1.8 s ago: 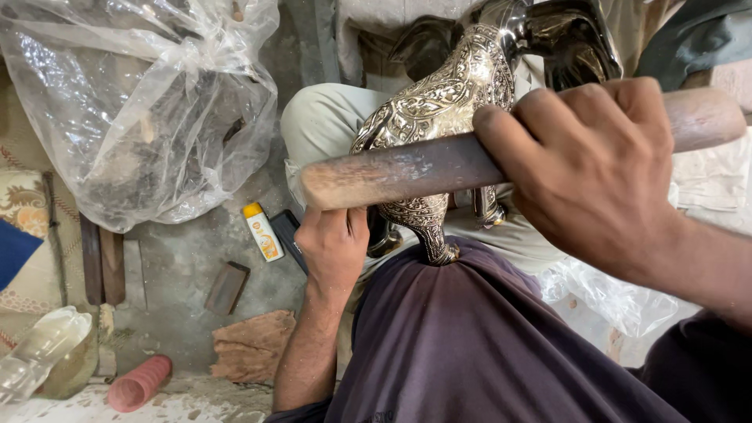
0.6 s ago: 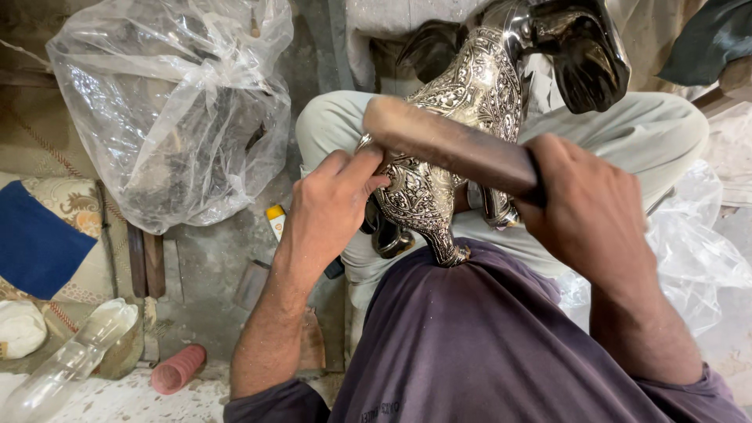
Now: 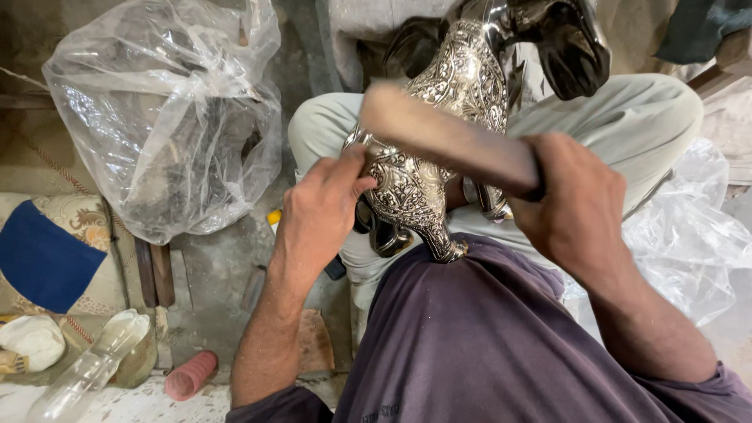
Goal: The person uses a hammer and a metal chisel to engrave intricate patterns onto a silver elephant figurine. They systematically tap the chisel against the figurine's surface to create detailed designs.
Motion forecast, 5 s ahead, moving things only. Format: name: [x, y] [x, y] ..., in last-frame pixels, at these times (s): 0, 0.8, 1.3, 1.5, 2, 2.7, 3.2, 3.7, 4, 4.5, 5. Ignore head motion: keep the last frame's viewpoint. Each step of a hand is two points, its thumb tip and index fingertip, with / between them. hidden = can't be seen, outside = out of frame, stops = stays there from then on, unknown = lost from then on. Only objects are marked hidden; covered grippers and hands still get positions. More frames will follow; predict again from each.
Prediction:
wooden mallet stick: [476, 150] [492, 125] [503, 156] [505, 157] [473, 148] [448, 141] [475, 161] [447, 143] [424, 146] [456, 160] [460, 169]
metal chisel: hidden [343, 177] [344, 178] [344, 179] [342, 196] [307, 189] [322, 189] [337, 190] [332, 191] hidden hidden
left hand: [372, 179]/[362, 146] [360, 183]/[340, 166] [362, 184]/[347, 168] [358, 187]/[342, 169] [351, 195]/[337, 185] [334, 191]/[311, 183] [344, 191]/[327, 182] [347, 196]/[332, 180] [346, 197]/[325, 190] [337, 202]/[326, 198] [337, 203]/[326, 198]
right hand: [499, 183]/[524, 157] [496, 168]/[525, 127] [521, 161]/[508, 125] [527, 167]/[511, 128] [496, 185]/[489, 135] [499, 182]/[491, 123] [494, 170]/[467, 119] [495, 179]/[476, 130] [493, 177]/[470, 128] [491, 173]/[466, 130] [469, 172]/[460, 138]

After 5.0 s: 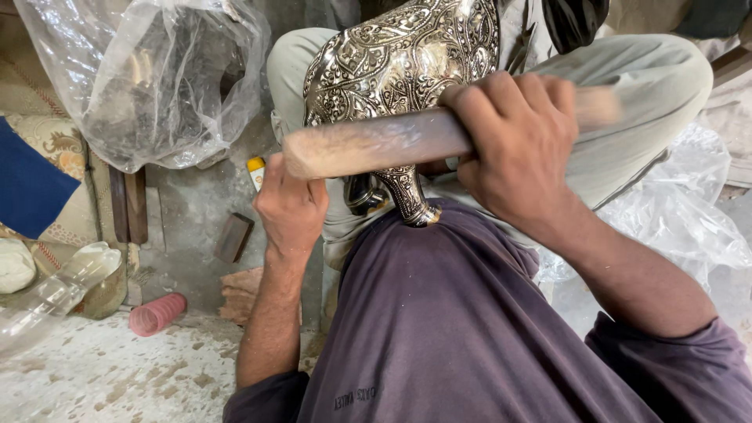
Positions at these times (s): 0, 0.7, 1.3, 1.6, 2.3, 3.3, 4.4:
wooden mallet stick: [452, 130] [465, 131] [430, 104] [456, 146] [463, 138] [471, 149] [433, 114]
metal chisel: hidden hidden [309, 163] hidden hidden hidden [330, 166]
left hand: [319, 156]/[308, 149] [324, 156]/[312, 150] [320, 165]/[307, 162] [321, 167]/[314, 160] [317, 182]/[309, 174] [324, 183]/[316, 173] [327, 173]/[321, 166]
right hand: [462, 136]/[456, 93] [467, 133]/[457, 100] [446, 161]/[449, 107] [464, 150]/[453, 110] [444, 153]/[431, 105] [470, 139]/[462, 119] [452, 119]/[449, 104]

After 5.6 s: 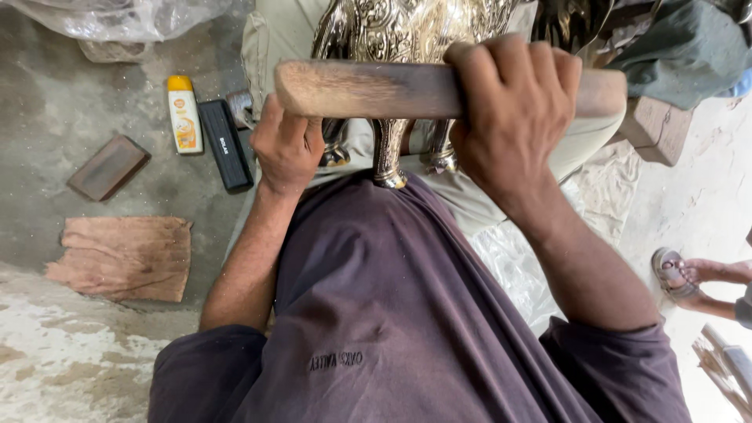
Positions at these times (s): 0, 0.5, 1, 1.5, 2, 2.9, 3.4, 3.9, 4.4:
wooden mallet stick: [450, 90] [445, 116] [467, 93] [457, 75] [446, 99] outside outside outside outside
metal chisel: hidden [314, 112] [307, 112] [299, 112] [292, 70] outside outside outside outside
left hand: [322, 103]/[310, 89] [327, 103]/[317, 95] [323, 104]/[326, 98] [316, 108]/[299, 101] [327, 125]/[317, 119] outside outside outside outside
right hand: [471, 83]/[464, 66] [478, 81]/[476, 62] [487, 70]/[481, 53] [483, 61]/[475, 41] [425, 59]/[426, 52] [586, 68]/outside outside outside outside

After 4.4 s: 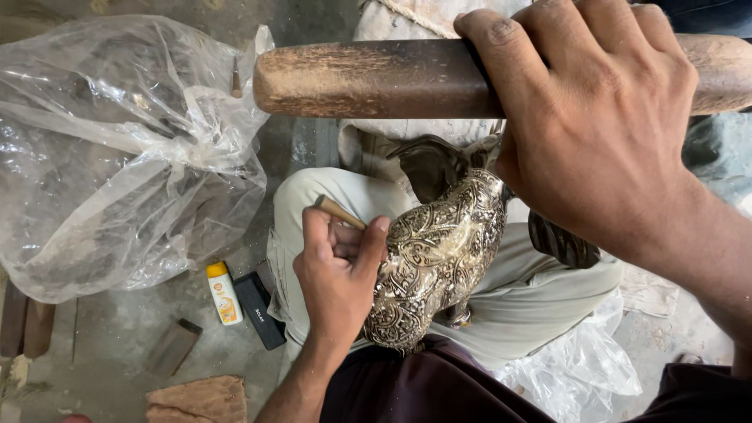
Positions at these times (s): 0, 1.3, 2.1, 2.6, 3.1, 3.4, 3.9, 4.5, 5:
wooden mallet stick: [499, 79] [505, 140] [554, 127] [554, 176] [557, 187] [546, 169] [561, 211] [543, 209] [516, 210]
metal chisel: [349, 219] [362, 225] [375, 213] [384, 221] [387, 217] [388, 219] [383, 221] [386, 230] [383, 232]
left hand: [384, 220]/[354, 229] [388, 236]/[368, 229] [390, 242]/[371, 215] [391, 245]/[377, 214] [392, 243]/[380, 217] [395, 247]/[380, 222] [394, 250]/[375, 224] [391, 257]/[376, 225] [393, 257]/[377, 229]
right hand: [536, 76]/[499, 30] [557, 133]/[523, 97] [595, 179]/[589, 129] [582, 199]/[575, 150] [585, 207]/[572, 166] [580, 218]/[572, 175] [580, 227]/[577, 184] [582, 232]/[576, 188] [565, 253]/[569, 205]

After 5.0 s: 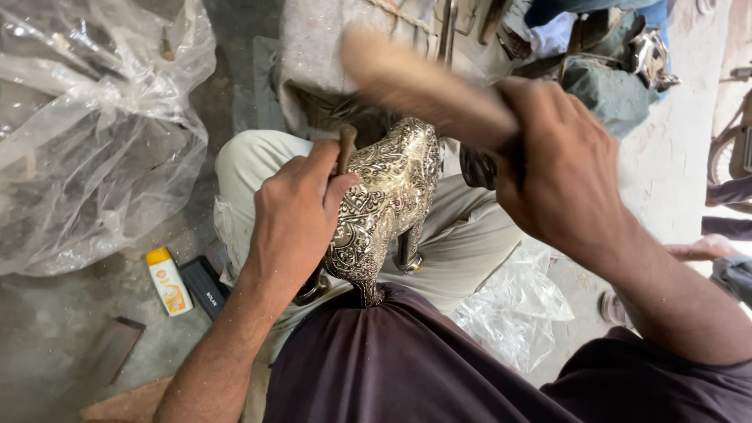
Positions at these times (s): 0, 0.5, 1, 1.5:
wooden mallet stick: [464, 108] [498, 134] [469, 110] [503, 130]
metal chisel: [344, 153] [344, 161] [339, 159] [338, 171]
left hand: [357, 179]/[338, 150] [356, 182]/[337, 156] [353, 184]/[330, 164] [351, 185]/[331, 159]

